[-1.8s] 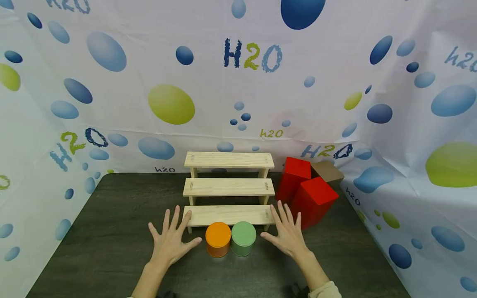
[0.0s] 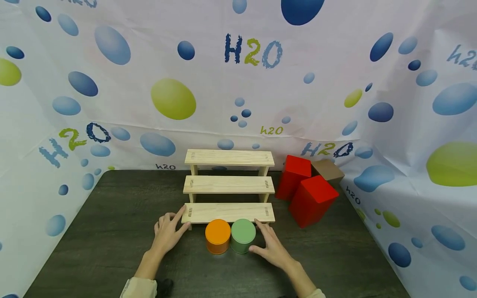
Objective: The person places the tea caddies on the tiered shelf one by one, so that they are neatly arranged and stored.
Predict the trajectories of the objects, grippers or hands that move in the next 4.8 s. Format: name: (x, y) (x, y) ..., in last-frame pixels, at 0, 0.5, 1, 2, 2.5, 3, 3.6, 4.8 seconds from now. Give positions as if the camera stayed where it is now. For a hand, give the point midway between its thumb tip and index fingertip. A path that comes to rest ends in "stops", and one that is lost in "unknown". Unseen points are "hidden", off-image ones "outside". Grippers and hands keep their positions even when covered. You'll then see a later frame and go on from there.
green round tea caddy: (243, 235) (243, 235) (243, 235) (245, 236) (248, 235) (251, 230) (252, 228) (253, 220)
right hand: (251, 234) (246, 234) (244, 233) (244, 233) (248, 233) (251, 228) (253, 225) (254, 218)

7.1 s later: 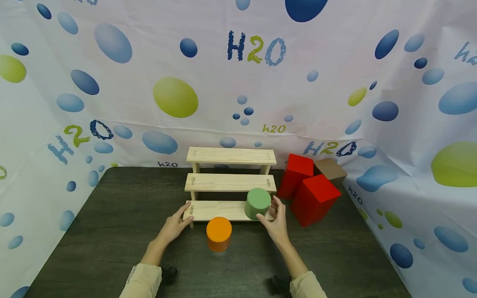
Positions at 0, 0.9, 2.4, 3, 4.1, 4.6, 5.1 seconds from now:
right hand: (265, 206) (260, 216) (229, 228) (223, 230) (219, 232) (218, 232) (219, 227)

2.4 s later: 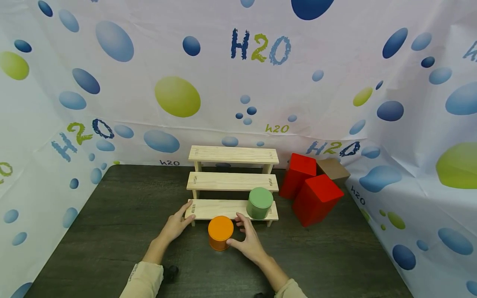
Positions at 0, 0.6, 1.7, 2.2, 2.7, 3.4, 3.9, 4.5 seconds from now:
orange round tea caddy: (221, 233) (221, 233) (221, 233) (220, 234) (220, 228) (222, 220) (222, 209) (225, 197)
right hand: (230, 227) (225, 229) (220, 231) (220, 231) (221, 226) (222, 217) (222, 205) (226, 194)

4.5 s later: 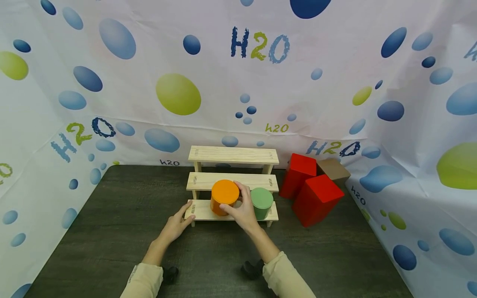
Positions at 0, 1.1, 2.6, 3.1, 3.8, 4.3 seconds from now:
orange round tea caddy: (224, 197) (223, 189) (223, 178) (223, 175) stops
right hand: (225, 193) (224, 184) (225, 175) (225, 171) stops

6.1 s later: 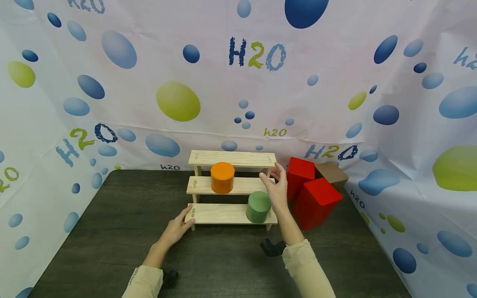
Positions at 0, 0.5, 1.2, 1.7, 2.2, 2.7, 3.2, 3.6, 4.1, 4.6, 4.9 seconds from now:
right hand: (268, 168) (275, 173) (291, 177) (302, 181) (311, 188) (323, 194) (328, 198) stops

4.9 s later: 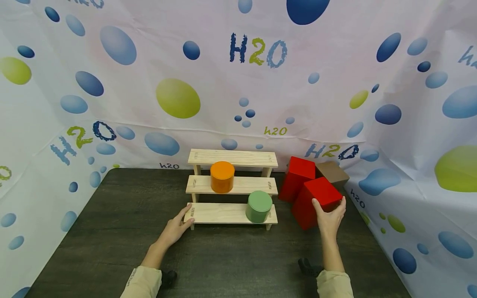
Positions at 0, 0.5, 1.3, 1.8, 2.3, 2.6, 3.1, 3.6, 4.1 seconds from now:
red rectangular tea tin: (317, 203) (317, 203) (316, 203) (317, 200) (318, 195) (316, 191) (312, 182) (309, 177) (306, 173)
right hand: (330, 198) (330, 199) (331, 198) (334, 194) (336, 188) (334, 184) (329, 175) (327, 170) (324, 165)

